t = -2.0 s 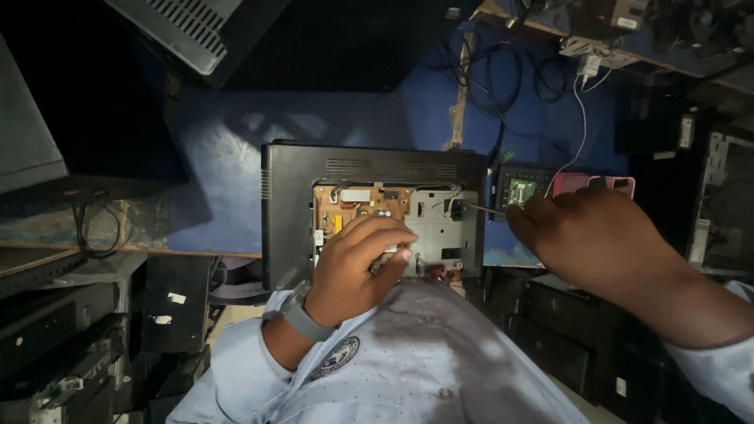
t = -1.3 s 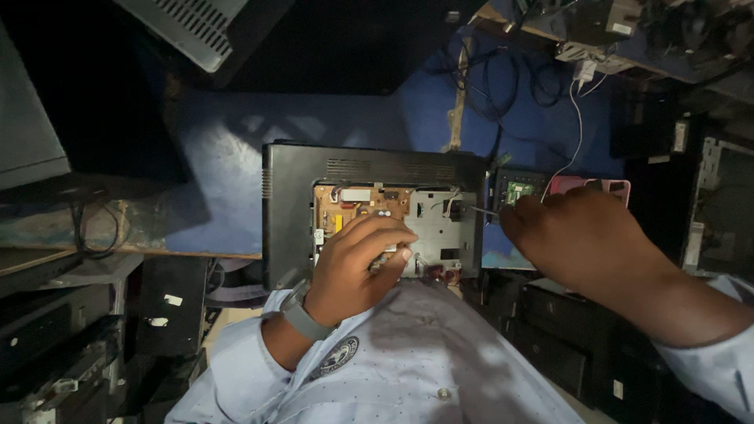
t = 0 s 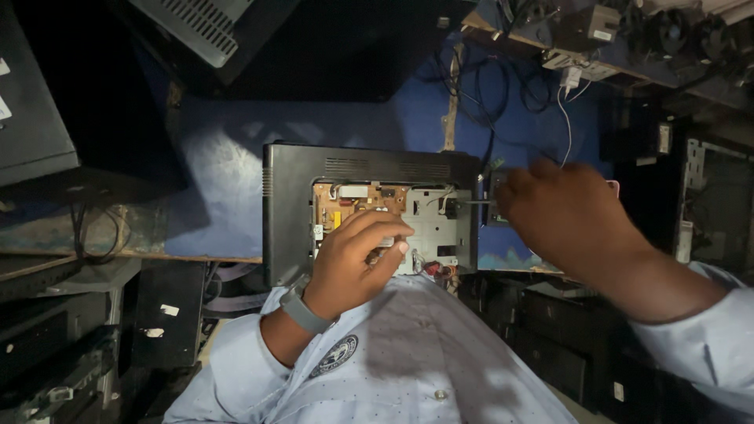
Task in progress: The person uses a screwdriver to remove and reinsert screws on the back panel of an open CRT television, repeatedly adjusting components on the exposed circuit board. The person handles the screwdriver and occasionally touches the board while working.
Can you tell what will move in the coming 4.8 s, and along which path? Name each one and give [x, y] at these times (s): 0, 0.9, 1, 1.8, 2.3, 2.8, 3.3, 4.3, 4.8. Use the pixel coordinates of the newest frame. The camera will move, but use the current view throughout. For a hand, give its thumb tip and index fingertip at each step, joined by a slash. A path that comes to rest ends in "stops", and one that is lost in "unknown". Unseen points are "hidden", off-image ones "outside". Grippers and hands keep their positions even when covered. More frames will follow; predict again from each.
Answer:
green-handled screwdriver: [489, 203] [487, 198] [486, 199] [500, 186] [512, 188] [508, 184] [504, 188] [509, 177] [505, 196]
left hand: [405, 246]/[408, 233] [405, 244]/[407, 230] [407, 246]/[409, 231] [507, 203]/[506, 180] [498, 205]/[513, 169] [497, 199]/[509, 165] [490, 202]/[506, 169] [490, 197]/[510, 152] [491, 202]/[518, 138]
right hand: [533, 215]/[513, 197] [527, 204]/[506, 187] [523, 205]/[513, 192] [500, 183]/[533, 173] [487, 196]/[527, 179] [476, 184]/[524, 180] [473, 192]/[514, 176] [500, 195]/[522, 163] [516, 216]/[515, 178]

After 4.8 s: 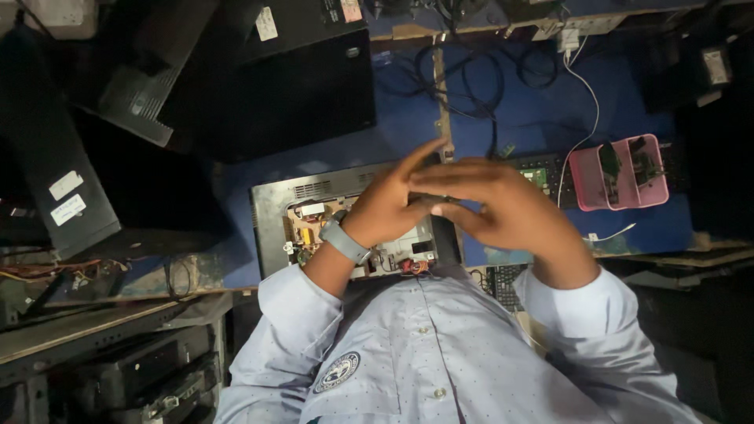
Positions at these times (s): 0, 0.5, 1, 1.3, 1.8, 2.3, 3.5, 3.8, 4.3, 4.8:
green-handled screwdriver: [434, 198] [435, 182] [410, 192] [415, 191] [432, 191] [432, 188] [440, 205] [436, 198] [455, 185] [456, 180]
left hand: [440, 205]/[443, 143] [430, 198]/[425, 182] [430, 194]/[423, 182] [427, 197]/[427, 178] [432, 205]/[416, 197] [424, 202]/[432, 188] [338, 248]/[331, 238] [339, 246]/[334, 235] [407, 242]/[414, 220] [410, 250]/[410, 218]
right hand: [434, 214]/[414, 181] [410, 200]/[440, 169] [406, 187]/[412, 170] [421, 202]/[409, 172] [418, 202]/[430, 174] [415, 199]/[433, 172] [450, 211]/[447, 189] [450, 205]/[453, 175] [479, 196]/[485, 165] [480, 190]/[486, 159]

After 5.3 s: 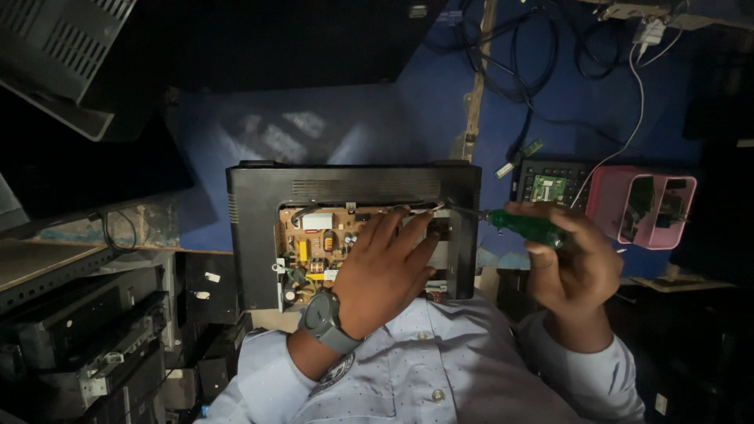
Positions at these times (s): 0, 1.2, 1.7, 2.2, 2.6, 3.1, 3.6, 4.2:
green-handled screwdriver: [507, 220] [517, 238] [449, 219] [500, 224] [473, 214] [451, 215] [446, 215] [473, 197]
left hand: [430, 273]/[432, 236] [427, 277]/[431, 238] [432, 275]/[437, 237] [479, 239]/[480, 222] [482, 213]/[476, 195] [471, 213]/[469, 190] [466, 210]/[468, 183] [477, 206]/[461, 187]
right hand: [532, 244]/[551, 204] [489, 244]/[512, 230] [506, 285]/[519, 277] [471, 239]/[482, 196] [471, 229]/[504, 212] [509, 253]/[471, 227] [461, 229]/[476, 208] [464, 213]/[507, 194]

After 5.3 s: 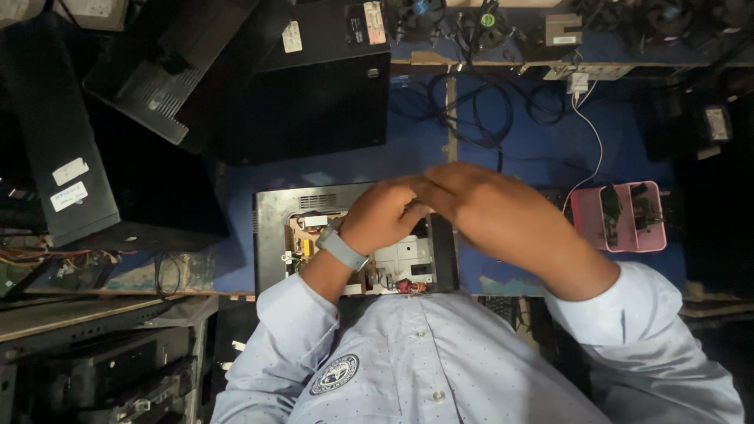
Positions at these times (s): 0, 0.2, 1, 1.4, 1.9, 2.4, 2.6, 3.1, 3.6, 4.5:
green-handled screwdriver: [432, 194] [431, 196] [445, 198] [443, 213] [444, 206] [448, 203] [440, 199] [440, 204] [441, 206] [414, 199]
left hand: [433, 210]/[435, 195] [442, 207]/[422, 192] [443, 219]/[443, 194] [436, 223]/[443, 212] [444, 221]/[445, 206] [446, 218]/[450, 201] [449, 213]/[447, 190] [449, 216]/[446, 194] [444, 221]/[444, 200] [431, 209]/[422, 193]
right hand: [451, 214]/[418, 181] [429, 213]/[444, 184] [423, 210]/[440, 166] [449, 223]/[435, 192] [452, 213]/[450, 186] [459, 209]/[454, 185] [440, 218]/[447, 187] [444, 212]/[456, 180] [439, 211]/[444, 181] [482, 210]/[477, 188]

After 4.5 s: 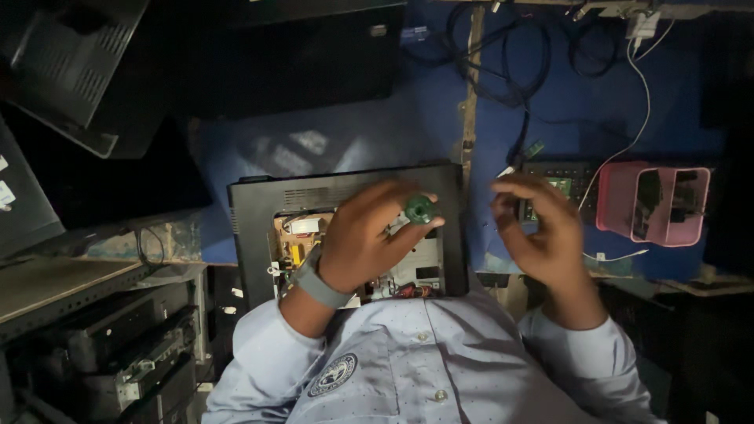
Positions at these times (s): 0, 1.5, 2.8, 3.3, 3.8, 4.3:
green-handled screwdriver: [418, 210] [418, 155] [413, 153] [394, 159] [461, 168] [485, 183]
black television with exposed circuit board: [349, 240] [357, 231] [353, 232] [357, 223] stops
left hand: [438, 225]/[428, 201] [417, 212]/[416, 158] [421, 209]/[406, 155] [392, 189]/[391, 154] [475, 201]/[467, 158] [422, 194]/[431, 193]
right hand: [500, 210]/[498, 186] [449, 232]/[459, 213] [448, 232]/[455, 216] [466, 188]/[465, 172] [467, 217]/[458, 206] [486, 223]/[479, 221]

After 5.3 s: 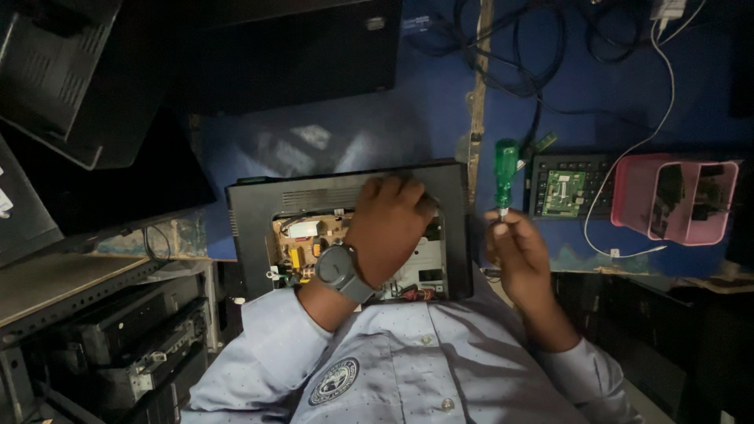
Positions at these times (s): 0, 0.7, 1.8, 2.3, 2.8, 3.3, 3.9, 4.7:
green-handled screwdriver: [504, 186] [500, 178] [554, 206] [551, 205] [553, 208] [545, 216] [531, 232] [523, 244]
black television with exposed circuit board: [351, 238] [355, 238] [334, 234] [332, 232] [333, 238] stops
left hand: [419, 217]/[428, 206] [427, 202]/[439, 193] [391, 264]/[395, 246] [384, 274]/[385, 270] [389, 284]/[393, 273] stops
right hand: [499, 228]/[490, 218] [496, 221]/[488, 215] [479, 207]/[479, 203] [477, 209]/[477, 205] [477, 210]/[479, 208] [472, 213]/[476, 209] [466, 219]/[471, 213] [458, 220]/[460, 215]

